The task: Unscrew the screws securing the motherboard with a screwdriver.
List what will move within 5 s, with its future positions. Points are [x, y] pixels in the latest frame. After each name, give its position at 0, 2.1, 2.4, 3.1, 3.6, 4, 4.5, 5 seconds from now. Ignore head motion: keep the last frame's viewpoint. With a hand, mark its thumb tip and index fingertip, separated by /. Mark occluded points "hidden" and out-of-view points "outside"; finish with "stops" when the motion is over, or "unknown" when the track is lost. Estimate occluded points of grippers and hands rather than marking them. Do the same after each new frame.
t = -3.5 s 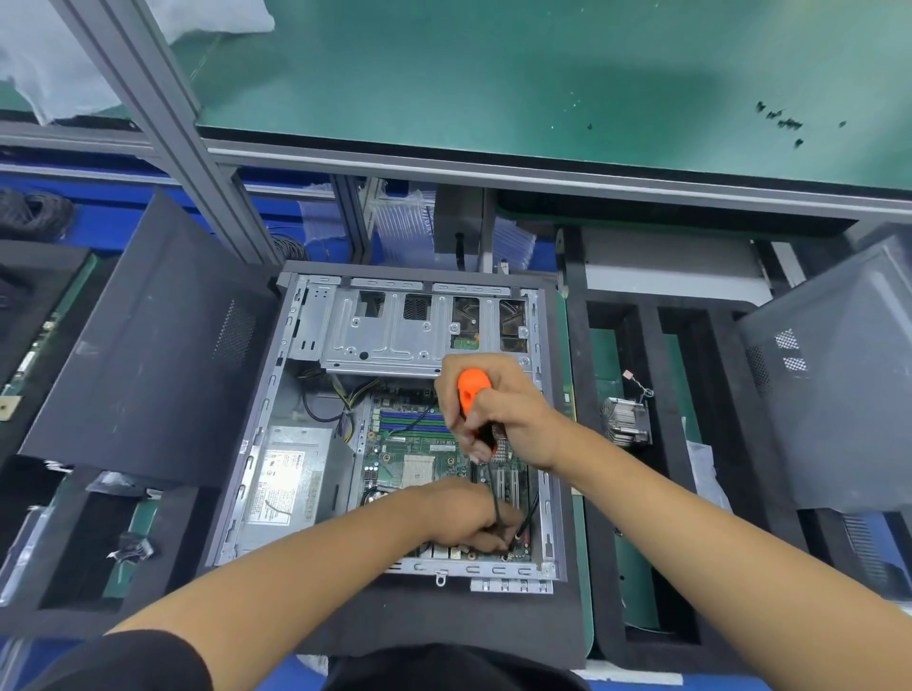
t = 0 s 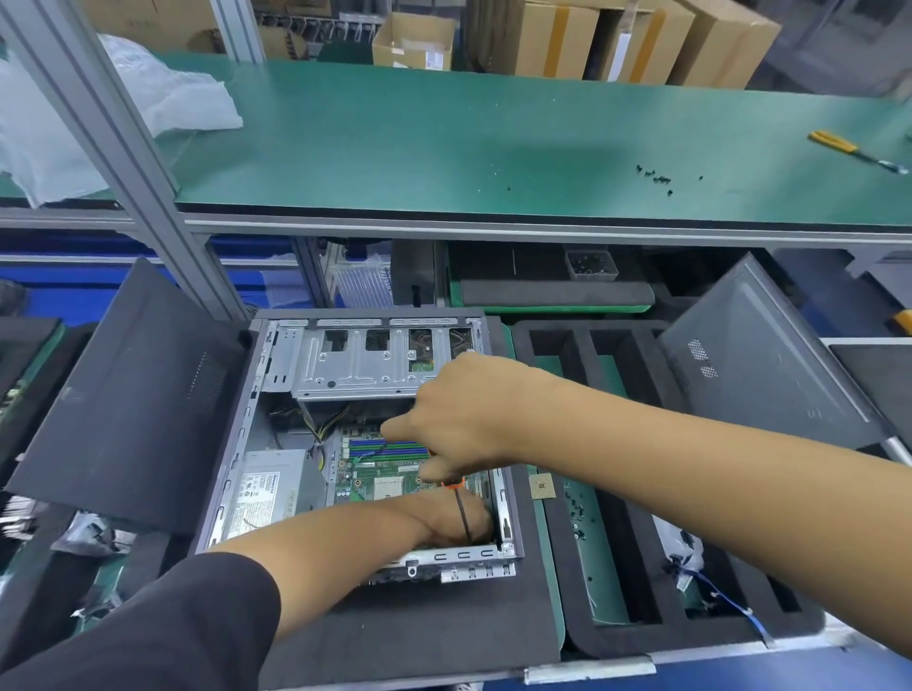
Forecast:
orange and black screwdriver: hidden hidden [464, 463] [472, 461] [468, 462] [466, 462] [469, 449] [481, 446]

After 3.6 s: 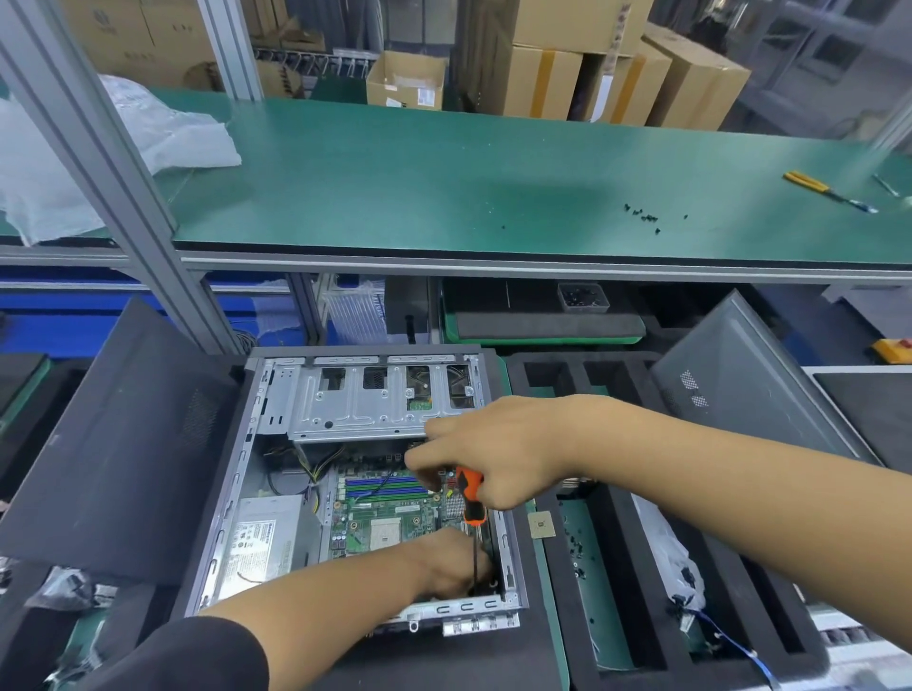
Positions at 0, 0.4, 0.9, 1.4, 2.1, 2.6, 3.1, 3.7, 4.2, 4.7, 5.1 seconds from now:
orange and black screwdriver: [475, 516] [471, 516] [474, 505] [486, 499] [478, 463] [459, 436] [496, 392] [568, 340] [609, 346] [661, 378] [642, 405]
left hand: [446, 570]/[451, 579] [446, 566]/[450, 575] [451, 565]/[453, 575] [453, 568]/[443, 577] [470, 607]/[466, 586] [459, 587]/[465, 578] [466, 533]/[462, 529] [488, 449]/[482, 453] [550, 433]/[549, 438] [577, 455]/[591, 447] [554, 466]/[563, 462]
right hand: [480, 480]/[441, 479] [481, 485]/[459, 478] [485, 461]/[460, 462] [490, 462]/[471, 454] [496, 443]/[477, 438] [473, 425]/[465, 415] [505, 359]/[510, 354] [572, 318]/[568, 307] [549, 394]/[524, 385] [583, 430]/[551, 414] [600, 520]/[588, 521]

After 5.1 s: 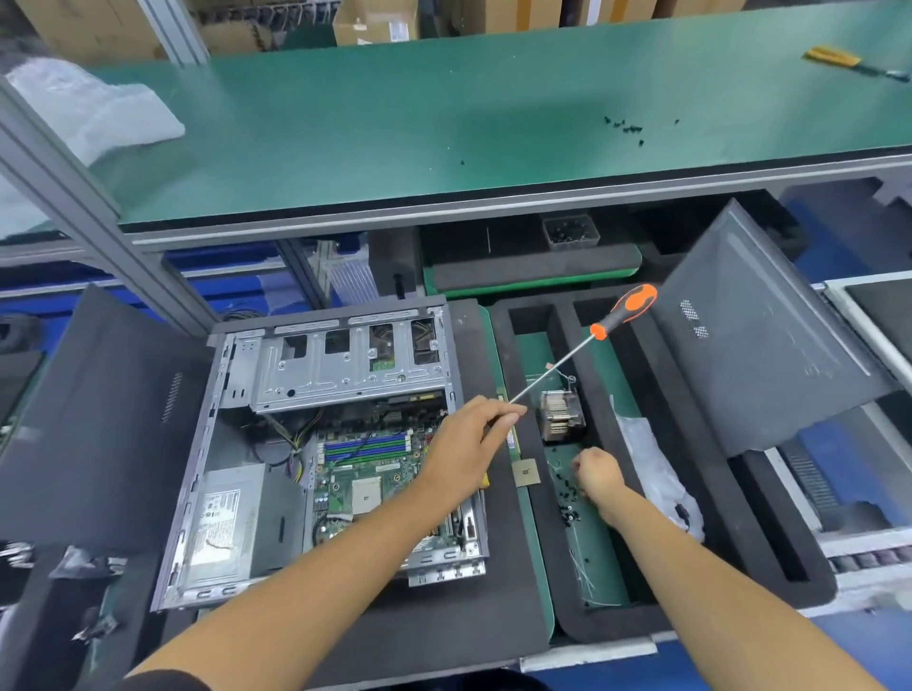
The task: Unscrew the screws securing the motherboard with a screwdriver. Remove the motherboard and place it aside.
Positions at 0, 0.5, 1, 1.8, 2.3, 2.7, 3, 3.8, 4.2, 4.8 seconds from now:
orange and black screwdriver: [587, 341] [512, 321] [388, 388] [490, 452] [500, 532] [500, 524] [500, 524] hidden hidden hidden
left hand: [513, 414]/[525, 409] [447, 417]/[460, 407] [309, 435]/[321, 425] [349, 446]/[355, 410] [358, 484]/[365, 468] [349, 489]/[358, 465] [352, 491]/[357, 446] [380, 461]/[368, 438] [377, 441]/[367, 423] [396, 473]/[389, 438]
right hand: [585, 463]/[572, 465] [573, 464]/[567, 461] [453, 372]/[445, 315] [516, 467]/[512, 470] [494, 474]/[501, 473] [489, 444]/[497, 439] [472, 384]/[465, 392] [389, 407]/[382, 371] stops

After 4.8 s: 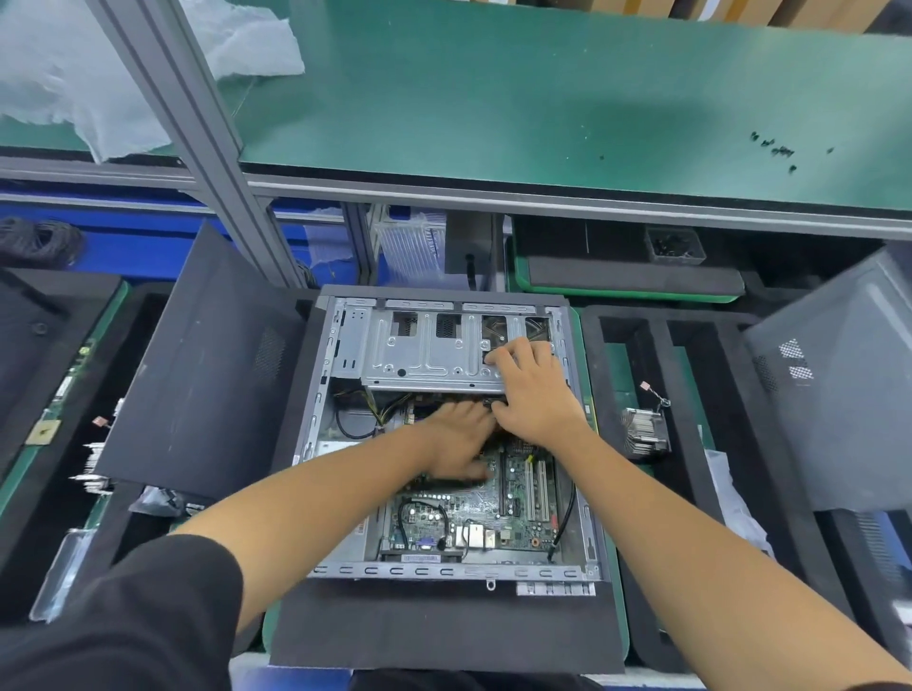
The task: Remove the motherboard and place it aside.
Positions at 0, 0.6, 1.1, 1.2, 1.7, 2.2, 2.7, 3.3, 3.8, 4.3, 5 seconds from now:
green motherboard: [480, 487] [478, 469] [476, 472] [476, 472] [477, 470] [478, 469] [492, 455] [487, 452] [456, 471] [436, 420] [447, 305]
left hand: [495, 471]/[484, 432] [450, 547]/[478, 508] [469, 546]/[469, 544] [472, 524]/[470, 543] [474, 523]/[469, 526] [463, 551]/[469, 513] [485, 480]/[487, 452] [468, 447]/[481, 433] [438, 393]/[447, 402] [413, 327]/[430, 343] [381, 195]/[373, 195]
right hand: [502, 405]/[494, 365] [500, 405]/[494, 365] [501, 405]/[495, 365] [501, 405]/[494, 365] [500, 404]/[493, 363] [502, 405]/[494, 366] [506, 395]/[493, 366] [514, 388]/[488, 377] [505, 388]/[486, 379] [521, 364]/[514, 369] [550, 321]/[525, 377]

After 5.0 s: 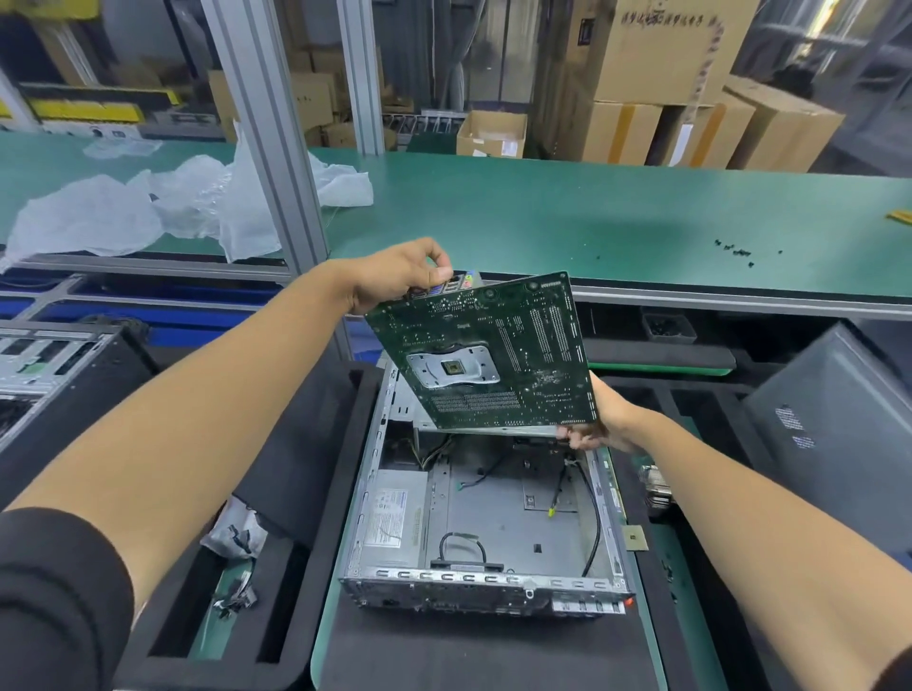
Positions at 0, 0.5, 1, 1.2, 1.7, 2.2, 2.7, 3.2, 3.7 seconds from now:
green motherboard: [487, 355] [514, 368] [581, 414] [605, 419] [686, 425] [801, 412] [789, 424] [749, 446] [756, 460]
left hand: [450, 273]/[445, 273] [495, 337]/[485, 317] [560, 463]/[554, 438] [553, 430]/[547, 417] [636, 422]/[618, 386] [736, 429]/[726, 408] [736, 464]/[729, 452] [692, 467]/[695, 459] [672, 439]/[673, 426]
right hand: [566, 366]/[549, 415] [592, 357]/[572, 370] [639, 411]/[629, 401] [666, 423]/[654, 414] [779, 431]/[739, 402] [883, 398]/[866, 363] [840, 417]/[825, 393] [794, 440]/[782, 418] [772, 440]/[807, 422]

